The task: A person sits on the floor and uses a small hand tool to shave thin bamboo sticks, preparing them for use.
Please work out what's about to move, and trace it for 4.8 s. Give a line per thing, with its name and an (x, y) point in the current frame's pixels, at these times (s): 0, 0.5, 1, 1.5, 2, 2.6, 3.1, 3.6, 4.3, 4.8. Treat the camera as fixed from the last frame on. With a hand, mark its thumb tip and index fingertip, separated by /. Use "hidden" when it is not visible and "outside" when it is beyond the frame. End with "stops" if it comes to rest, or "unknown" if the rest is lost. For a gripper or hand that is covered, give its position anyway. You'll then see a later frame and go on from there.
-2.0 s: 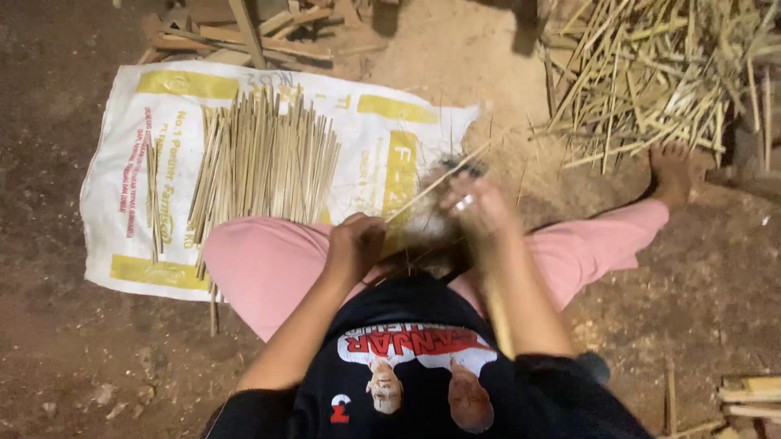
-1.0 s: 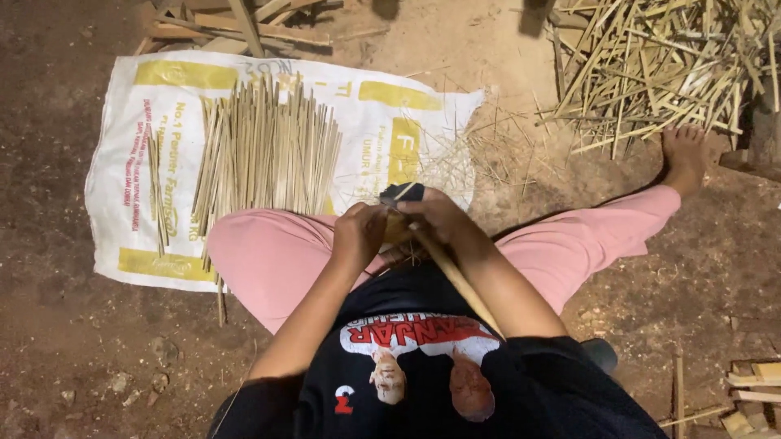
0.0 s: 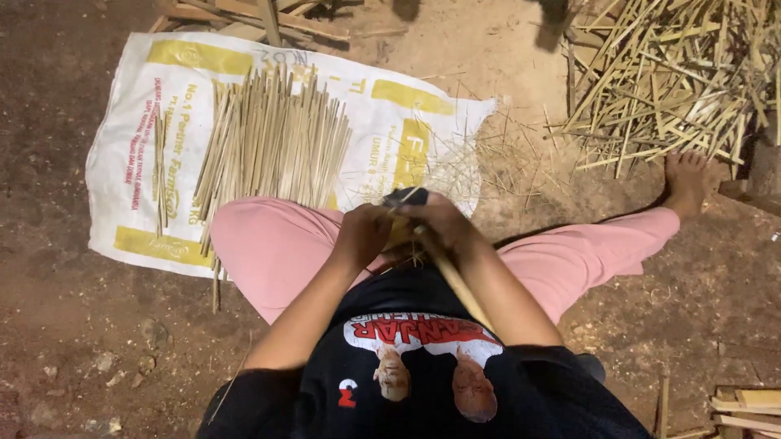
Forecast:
knife with long wooden handle: (448, 271) (457, 270) (504, 250) (514, 238) (474, 261) (447, 272) (513, 261) (498, 260) (280, 201) (265, 217)
thin bamboo stick: (419, 188) (425, 189) (421, 190) (421, 191) (423, 190) (426, 187) (427, 202) (446, 200) (172, 215) (147, 213)
left hand: (389, 217)/(386, 226) (389, 222)/(387, 227) (383, 224)/(380, 227) (377, 225)/(375, 229) (381, 221)/(373, 228) (387, 207)/(381, 214) (379, 229)/(372, 232) (398, 227)/(386, 227) (168, 267)/(167, 270) (153, 268)/(156, 268)
right hand: (395, 211)/(394, 202) (401, 200)/(406, 207) (476, 152)/(468, 170) (498, 147)/(495, 145) (433, 190)/(436, 188) (389, 213)/(388, 208) (493, 176)/(492, 175) (493, 184)/(481, 182) (185, 160)/(186, 159) (182, 189)/(188, 188)

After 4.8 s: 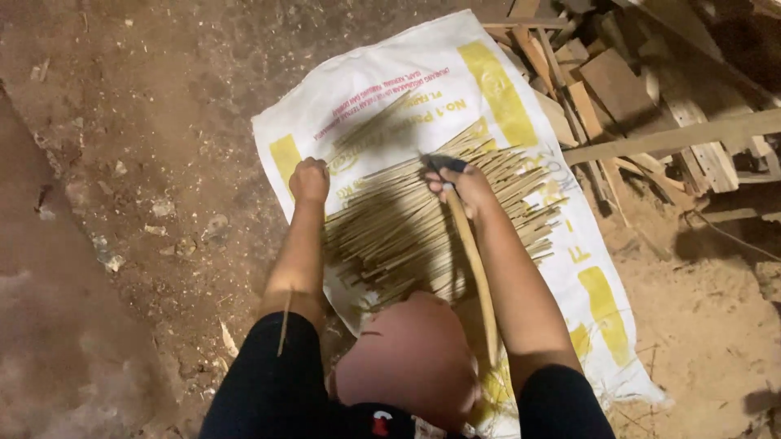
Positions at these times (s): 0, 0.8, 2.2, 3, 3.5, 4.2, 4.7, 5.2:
knife with long wooden handle: (471, 254) (558, 436) outside outside outside outside outside outside
left hand: (324, 167)/(324, 167) (449, 256)/(439, 249) outside outside (614, 428)/(594, 421) (624, 438)/(625, 437) (615, 426)/(616, 421) (630, 438)/(613, 435)
right hand: (443, 169)/(440, 166) (573, 377)/(577, 375) outside outside outside outside outside outside

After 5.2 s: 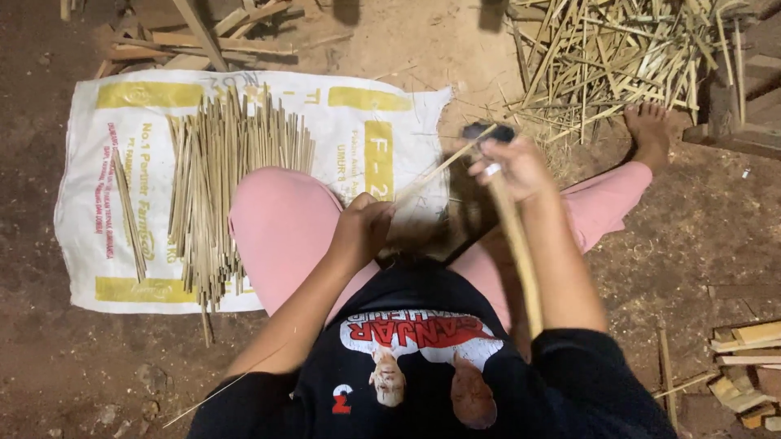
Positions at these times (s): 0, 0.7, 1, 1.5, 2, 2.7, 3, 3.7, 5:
knife with long wooden handle: (515, 232) (538, 213) (453, 263) (447, 262) (464, 264) (484, 256) (499, 256) (466, 265) (517, 237)
thin bamboo stick: (439, 169) (440, 163) (420, 179) (421, 177) (428, 170) (424, 188) stops
left hand: (394, 210)/(392, 221) (397, 210)/(394, 222) (391, 206)/(387, 226) (392, 209)/(393, 220) (391, 217)/(400, 215) (382, 227)/(398, 233) (389, 229)/(397, 228) (399, 220)/(395, 225) (388, 211)/(381, 220)
right hand: (483, 143)/(488, 149) (514, 110)/(511, 115) (408, 200)/(411, 199) (403, 196)/(413, 208) (425, 204)/(423, 199) (438, 182)/(442, 191) (475, 168)/(476, 169) (418, 192)/(423, 197) (484, 153)/(485, 153)

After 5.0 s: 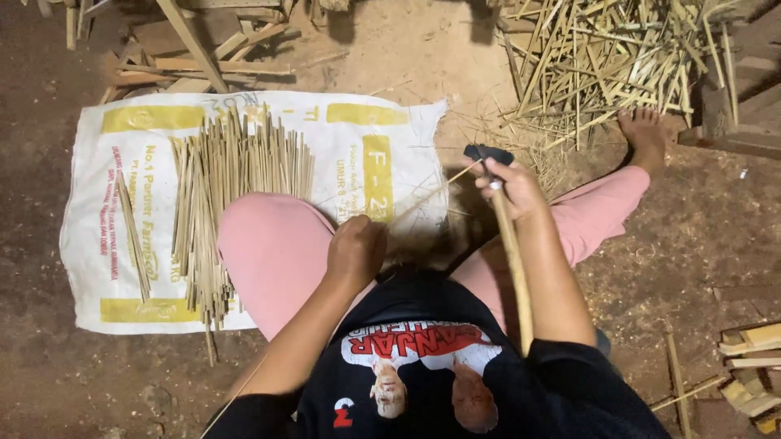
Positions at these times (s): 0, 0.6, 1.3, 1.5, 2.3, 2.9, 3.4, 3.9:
knife with long wooden handle: (511, 248) (505, 254) (479, 268) (460, 277) (467, 266) (454, 282) (467, 283) (484, 273)
thin bamboo stick: (422, 200) (418, 202) (402, 217) (403, 219) (284, 210) (418, 199) stops
left hand: (383, 226)/(377, 235) (380, 229)/(373, 232) (401, 225)/(393, 235) (405, 227)/(396, 234) (325, 198)/(330, 187) (403, 231)/(389, 236) (395, 233)/(384, 240) (392, 234)/(386, 245)
right hand: (475, 165)/(476, 166) (478, 175)/(478, 169) (437, 194)/(438, 187) (410, 215)/(418, 227) (444, 186)/(423, 183) (412, 214)/(407, 210) (415, 211)/(421, 218) (444, 212)/(440, 206)

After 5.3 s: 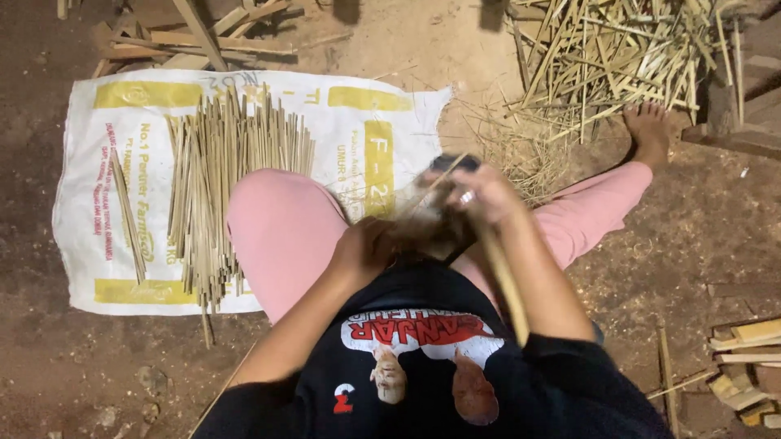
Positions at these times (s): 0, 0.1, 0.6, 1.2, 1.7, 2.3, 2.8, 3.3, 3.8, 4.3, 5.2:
knife with long wooden handle: (494, 252) (520, 236) (521, 238) (492, 253) (509, 240) (455, 274) (449, 275) (449, 276) (433, 265) (455, 258) (463, 258)
thin bamboo stick: (426, 195) (427, 197) (424, 198) (420, 192) (420, 196) (411, 205) (406, 210) (397, 219) (363, 228) (354, 236) (344, 244)
left hand: (390, 230)/(396, 234) (391, 232)/(396, 239) (392, 230)/(394, 244) (387, 232)/(397, 228) (384, 235)/(403, 222) (384, 234)/(399, 226) (381, 232)/(395, 224) (378, 241)/(393, 237) (378, 222)/(375, 236) (376, 220)/(366, 231) (363, 219)/(359, 235)
right hand: (449, 171)/(449, 179) (486, 146)/(485, 146) (489, 143)/(488, 148) (453, 173)/(460, 174) (472, 151)/(475, 151) (421, 196)/(415, 198) (408, 206)/(400, 213) (402, 223)/(405, 227) (386, 207)/(388, 219) (398, 190)/(405, 193) (413, 189)/(415, 189)

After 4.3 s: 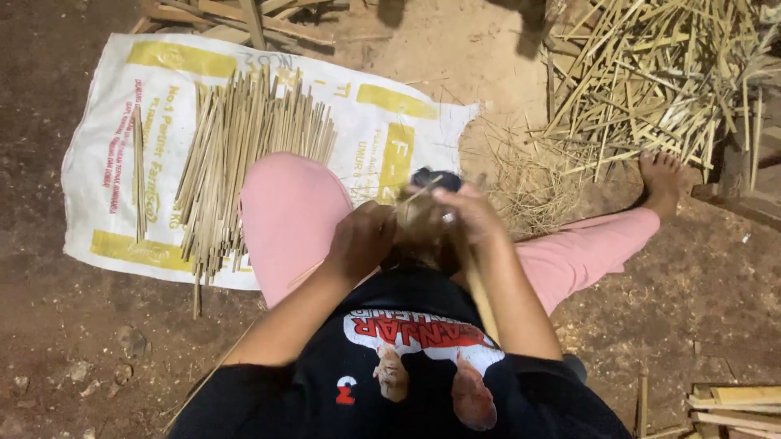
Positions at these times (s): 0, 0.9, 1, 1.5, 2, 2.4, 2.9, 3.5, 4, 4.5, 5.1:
knife with long wooden handle: (470, 266) (476, 268) (444, 270) (503, 257) (503, 256) (479, 259) (524, 250) (373, 185) (260, 193) (327, 214) (412, 236)
thin bamboo stick: (373, 227) (362, 233) (367, 225) (366, 225) (422, 198) (403, 203) (401, 202) (232, 181) (152, 207) (122, 205) hidden
left hand: (397, 215)/(385, 224) (385, 212)/(379, 227) (389, 208)/(383, 225) (389, 209)/(382, 225) (387, 229)/(382, 235) (371, 228)/(370, 232) (337, 252)/(345, 245) (199, 254)/(197, 246) (153, 267)/(154, 264) (149, 227)/(151, 229) (191, 184)/(189, 189)
right hand: (426, 190)/(432, 194) (439, 192)/(440, 193) (406, 205)/(411, 206) (488, 178)/(490, 189) (482, 171)/(490, 181) (448, 184)/(452, 178) (522, 155)/(518, 154) (282, 107)/(281, 99) (167, 152)/(163, 148) (256, 180)/(254, 176) (377, 188)/(373, 184)

